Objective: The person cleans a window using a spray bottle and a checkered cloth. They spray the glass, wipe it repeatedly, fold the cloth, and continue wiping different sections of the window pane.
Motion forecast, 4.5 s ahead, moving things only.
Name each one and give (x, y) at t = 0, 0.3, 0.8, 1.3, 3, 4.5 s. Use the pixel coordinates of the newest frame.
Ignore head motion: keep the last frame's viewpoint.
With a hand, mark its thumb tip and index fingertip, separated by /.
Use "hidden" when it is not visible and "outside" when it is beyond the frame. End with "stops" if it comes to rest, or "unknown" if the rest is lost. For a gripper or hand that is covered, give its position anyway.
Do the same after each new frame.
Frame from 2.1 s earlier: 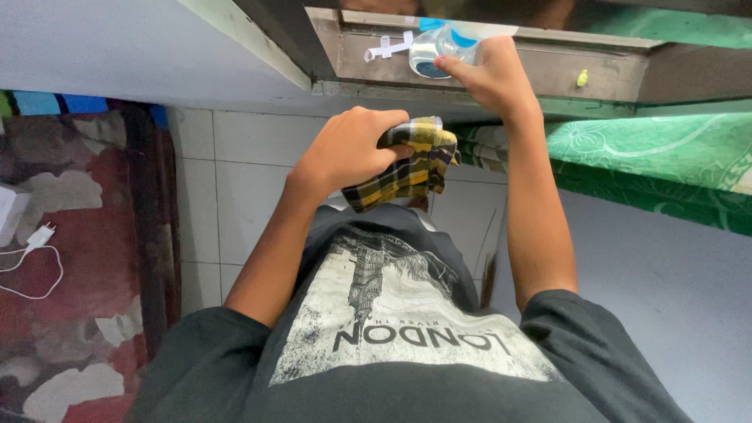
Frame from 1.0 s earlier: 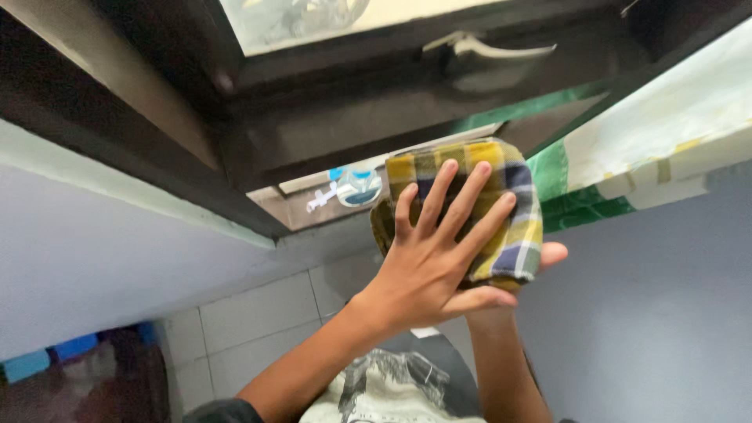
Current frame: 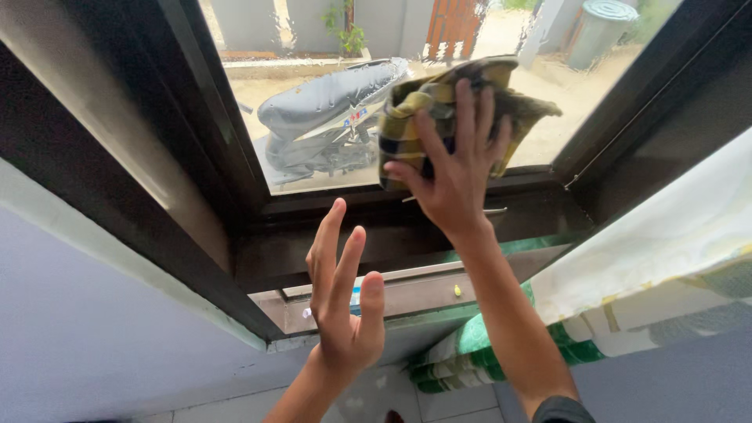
yellow and navy checkered cloth: (456, 122) (541, 39) outside (509, 81) outside outside
left hand: (375, 272)/(360, 227) (354, 230)/(350, 186) (313, 195)/(313, 164) (281, 169)/(287, 156) outside outside
right hand: (389, 168)/(421, 110) (455, 36)/outside (445, 2)/outside (448, 102)/(480, 54) outside outside

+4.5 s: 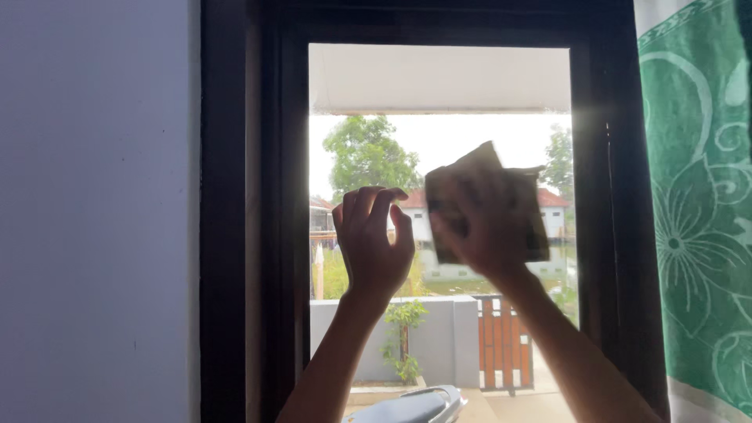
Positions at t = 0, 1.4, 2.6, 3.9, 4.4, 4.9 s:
yellow and navy checkered cloth: (485, 209) (461, 143) (376, 322) (505, 331) (546, 393) outside
left hand: (396, 209)/(402, 200) (305, 320)/(318, 315) (276, 291)/(285, 283) outside outside outside
right hand: (438, 215)/(450, 175) (398, 166)/(404, 123) (320, 361)/(313, 328) (461, 323)/(494, 298) (501, 380)/(538, 355) outside

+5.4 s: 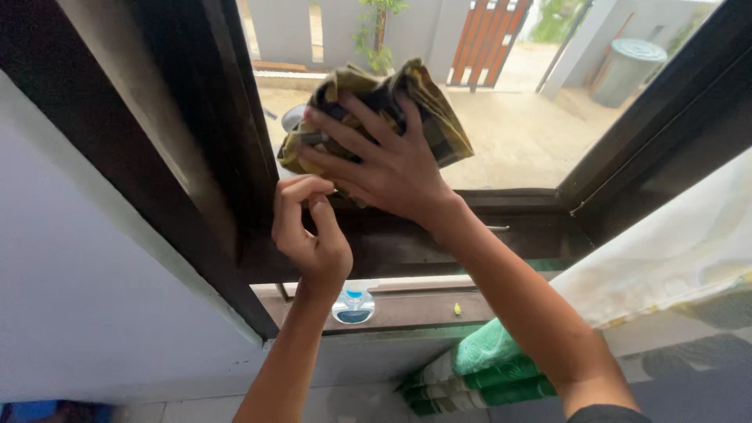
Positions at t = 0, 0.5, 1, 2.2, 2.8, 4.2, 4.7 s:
yellow and navy checkered cloth: (374, 127) (481, 120) (468, 142) hidden hidden (413, 21) (385, 117)
left hand: (314, 193)/(325, 189) (274, 208)/(286, 206) (306, 179)/(317, 181) outside outside (321, 156)/(305, 113) (208, 262)/(202, 229)
right hand: (337, 169)/(326, 137) (421, 134)/(454, 100) (418, 170)/(426, 135) outside unknown

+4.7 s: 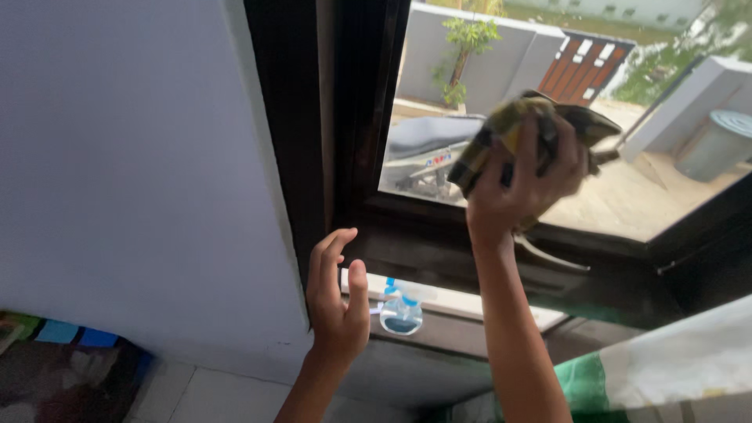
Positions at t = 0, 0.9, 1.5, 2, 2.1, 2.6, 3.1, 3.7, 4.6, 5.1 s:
yellow and navy checkered cloth: (529, 150) outside outside outside outside outside outside outside outside outside
left hand: (357, 261)/(353, 231) outside outside outside outside outside outside outside outside outside
right hand: (487, 146)/(507, 124) outside outside outside outside outside outside outside outside outside

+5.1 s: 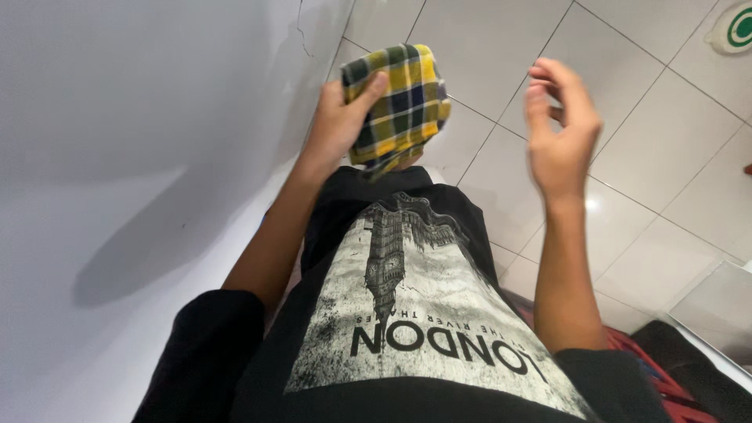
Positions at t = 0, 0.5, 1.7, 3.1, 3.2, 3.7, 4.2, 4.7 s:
yellow and navy checkered cloth: (396, 108) (456, 120) (565, 120) (554, 110) (523, 121) (487, 111) (493, 45) outside
left hand: (383, 79)/(392, 92) (449, 93)/(453, 105) (594, 124)/(588, 127) (579, 38)/outside (533, 43)/(491, 4) (452, 63)/(421, 19) (491, 52)/(503, 55) (628, 31)/(612, 10)
right hand: (525, 90)/(528, 64) (482, 139)/(513, 81) (616, 147)/(603, 51) (637, 59)/(559, 46) (591, 72)/(539, 65) (561, 46)/(522, 53) (558, 83)/(551, 28) (707, 56)/outside

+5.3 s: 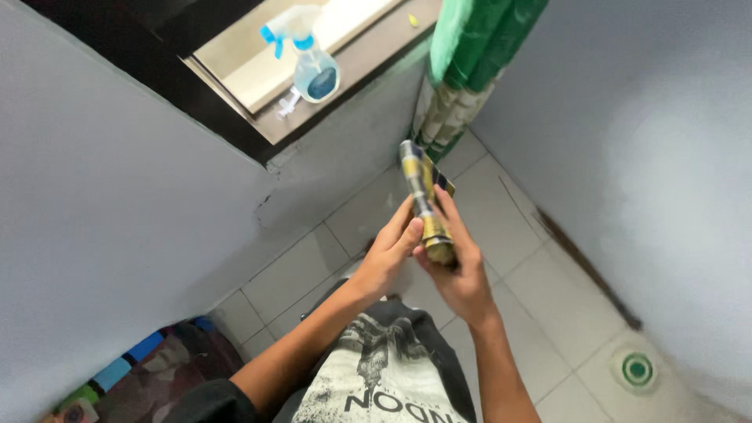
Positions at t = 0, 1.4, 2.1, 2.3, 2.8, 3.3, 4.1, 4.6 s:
yellow and navy checkered cloth: (428, 202) outside hidden outside outside outside outside outside
left hand: (413, 218)/(425, 191) outside outside outside outside outside outside outside
right hand: (420, 250)/(438, 203) outside unknown

